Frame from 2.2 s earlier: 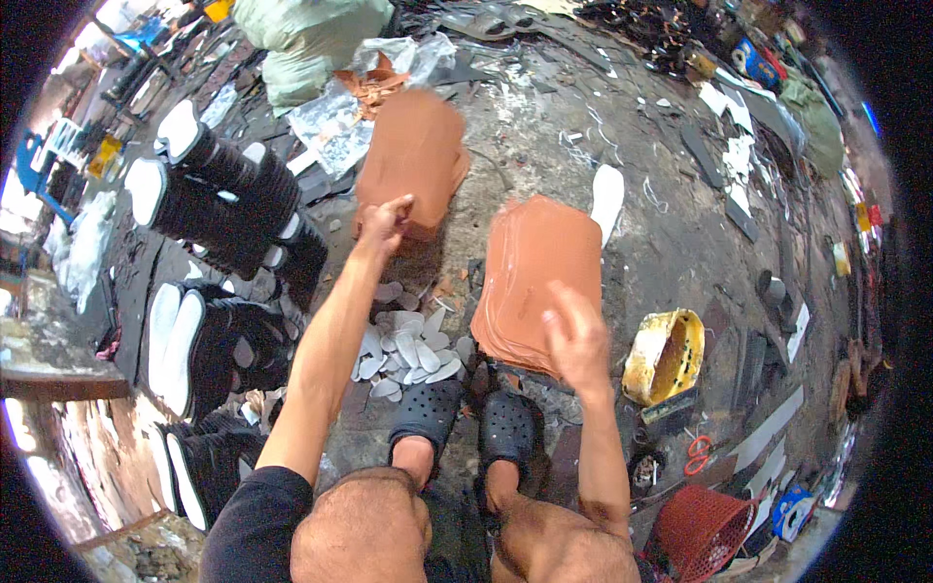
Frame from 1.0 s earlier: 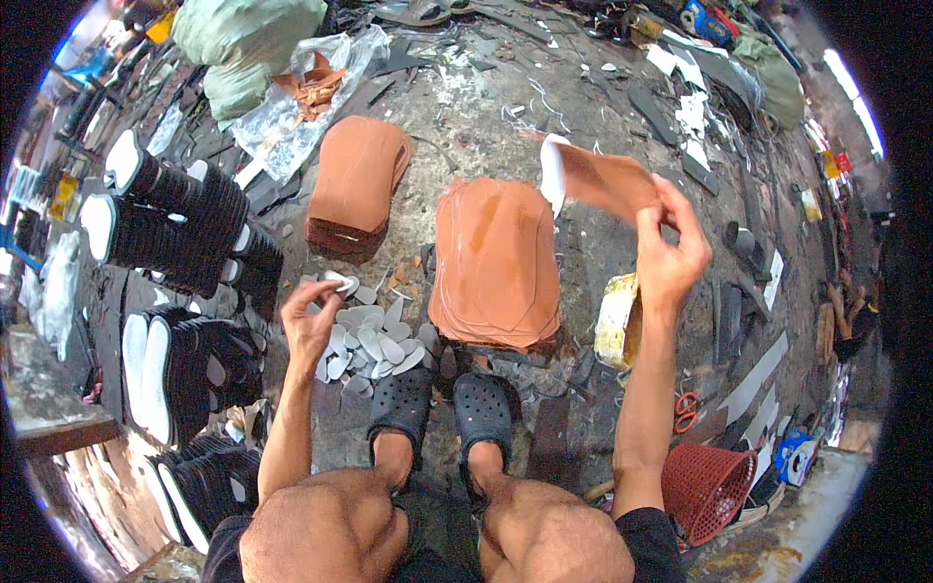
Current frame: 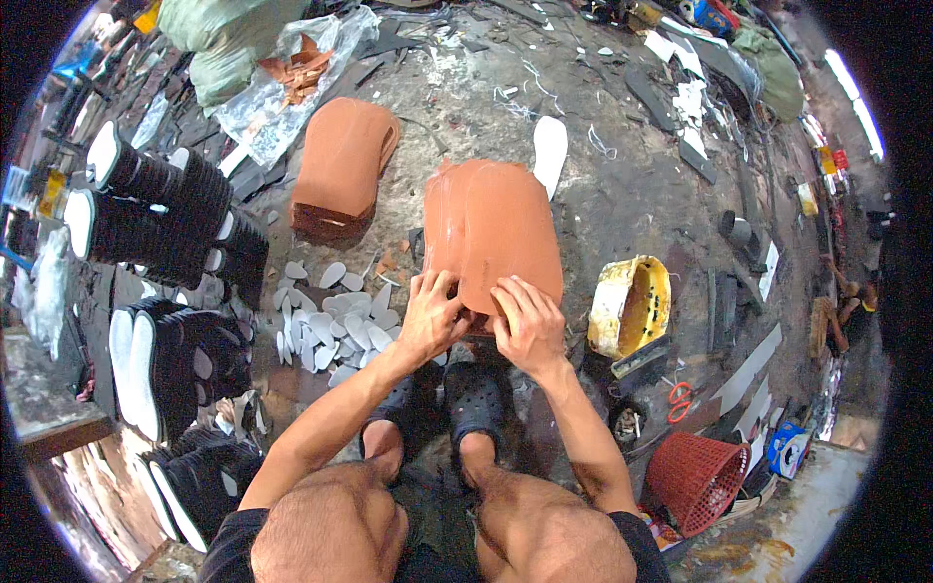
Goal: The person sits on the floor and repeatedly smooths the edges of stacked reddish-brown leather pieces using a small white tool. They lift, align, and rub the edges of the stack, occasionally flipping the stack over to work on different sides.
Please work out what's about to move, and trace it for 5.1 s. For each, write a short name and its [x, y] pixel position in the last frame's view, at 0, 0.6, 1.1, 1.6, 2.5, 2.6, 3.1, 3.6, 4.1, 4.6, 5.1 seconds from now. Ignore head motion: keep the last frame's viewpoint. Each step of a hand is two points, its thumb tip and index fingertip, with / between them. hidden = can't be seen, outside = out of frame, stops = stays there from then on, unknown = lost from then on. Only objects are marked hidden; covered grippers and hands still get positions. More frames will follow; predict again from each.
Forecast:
reddish-brown leather sheet: [509, 238] [508, 235] [499, 246] [501, 243] [526, 225] [551, 212] [502, 273] [536, 222] [515, 238] stops
small white oval piece: [460, 275] [479, 289] hidden hidden hidden hidden hidden hidden hidden hidden hidden
small white oval piece: hidden hidden hidden [335, 271] [389, 297] [397, 289] [398, 278] hidden hidden hidden hidden
left hand: [466, 320]/[471, 296] [478, 323]/[478, 303] [479, 338]/[479, 302] [331, 277]/[327, 261] [379, 306]/[381, 295] [384, 303]/[387, 290] [396, 297]/[393, 287] [475, 301]/[479, 280] [479, 304]/[482, 284] [478, 325]/[478, 304] [471, 308]/[458, 269]
right hand: [500, 306]/[498, 284] [501, 283]/[503, 277] [514, 233]/[515, 210] [509, 191]/[520, 163] [569, 205]/[568, 169] [645, 211]/[655, 177] [484, 361]/[495, 339] [526, 290]/[520, 268] [504, 298]/[503, 279] [499, 308]/[502, 297] [527, 264]/[550, 243]

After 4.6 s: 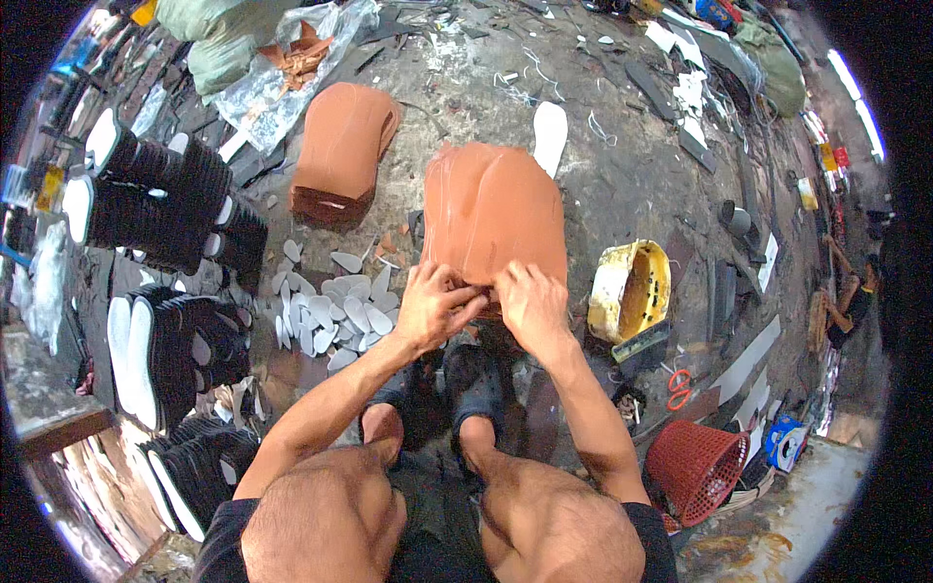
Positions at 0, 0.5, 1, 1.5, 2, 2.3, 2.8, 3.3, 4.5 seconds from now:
reddish-brown leather sheet: [513, 222] [510, 219] [327, 110] [341, 139] stops
reddish-brown leather sheet: [467, 208] [467, 208] [467, 208] [467, 208] [467, 208] [496, 211] [543, 198] [514, 244] [511, 217]
small white oval piece: hidden hidden hidden hidden hidden [334, 257] [398, 277] [450, 246] [488, 262]
left hand: [479, 308]/[479, 287] [472, 291]/[460, 252] [323, 162]/[320, 154] [340, 235]/[337, 210] [339, 276]/[348, 263] [342, 267]/[344, 254] [393, 292]/[382, 276] [442, 261]/[439, 252] [473, 290]/[481, 267]
right hand: [501, 291]/[503, 281] [528, 248]/[552, 228] [530, 253]/[541, 224] [521, 171]/[536, 154] [519, 179]/[514, 149] [523, 172]/[522, 165] [603, 277]/[615, 271] [515, 335]/[512, 316] [517, 258]/[516, 248]

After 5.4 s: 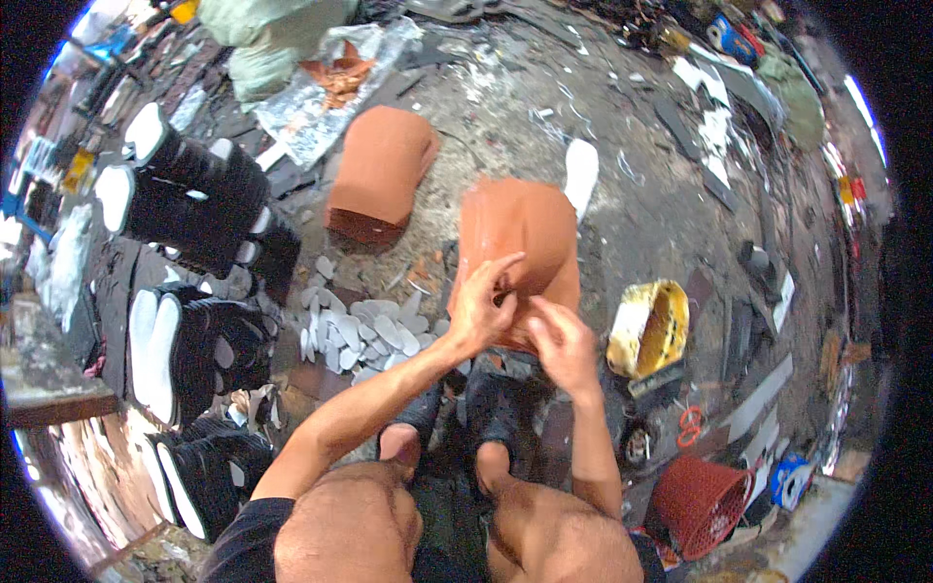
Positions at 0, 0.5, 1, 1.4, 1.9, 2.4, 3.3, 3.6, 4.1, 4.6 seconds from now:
reddish-brown leather sheet: [528, 248] [360, 160] [381, 165] stops
reddish-brown leather sheet: hidden [508, 251] [591, 189] [719, 165] [528, 276] [534, 255] [531, 248] [538, 263] [580, 222] [527, 281]
small white oval piece: hidden hidden hidden [378, 316] [461, 282] hidden hidden hidden hidden hidden
small white oval piece: hidden hidden hidden hidden hidden hidden hidden hidden [384, 328] [423, 302]
left hand: [504, 286]/[510, 250] [344, 190]/[313, 178] [387, 324]/[398, 314] [377, 332]/[373, 320] [453, 300]/[448, 292] [489, 320]/[494, 304] [492, 334]/[494, 311] [503, 335]/[505, 300] [394, 330]/[384, 323] [429, 310]/[415, 308]
right hand: [538, 322]/[541, 301] [503, 324]/[504, 306] [631, 187]/[628, 189] [728, 202]/[729, 190] [527, 343]/[532, 328] [526, 321]/[522, 300] [518, 315]/[521, 302] [548, 216]/[556, 196] [666, 224]/[678, 197] [512, 369]/[517, 348]

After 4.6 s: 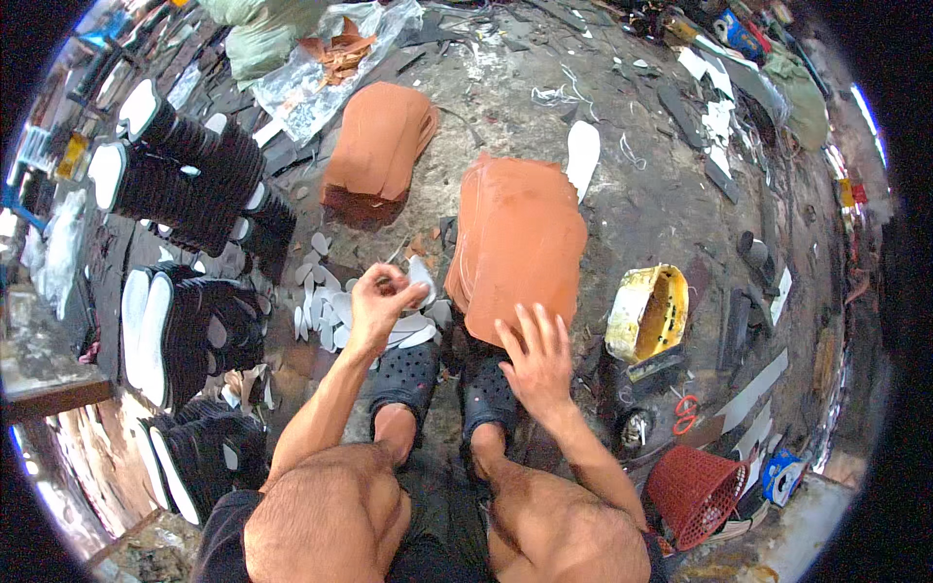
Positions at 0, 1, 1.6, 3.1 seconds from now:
reddish-brown leather sheet: [528, 259] [530, 237] [529, 233] [363, 138]
left hand: [426, 288]/[411, 285] [496, 308]/[500, 290] [506, 314]/[508, 277] [357, 209]/[350, 193]
right hand: [511, 350]/[516, 328] [519, 295]/[520, 279] [514, 302]/[521, 280] [516, 292]/[516, 284]

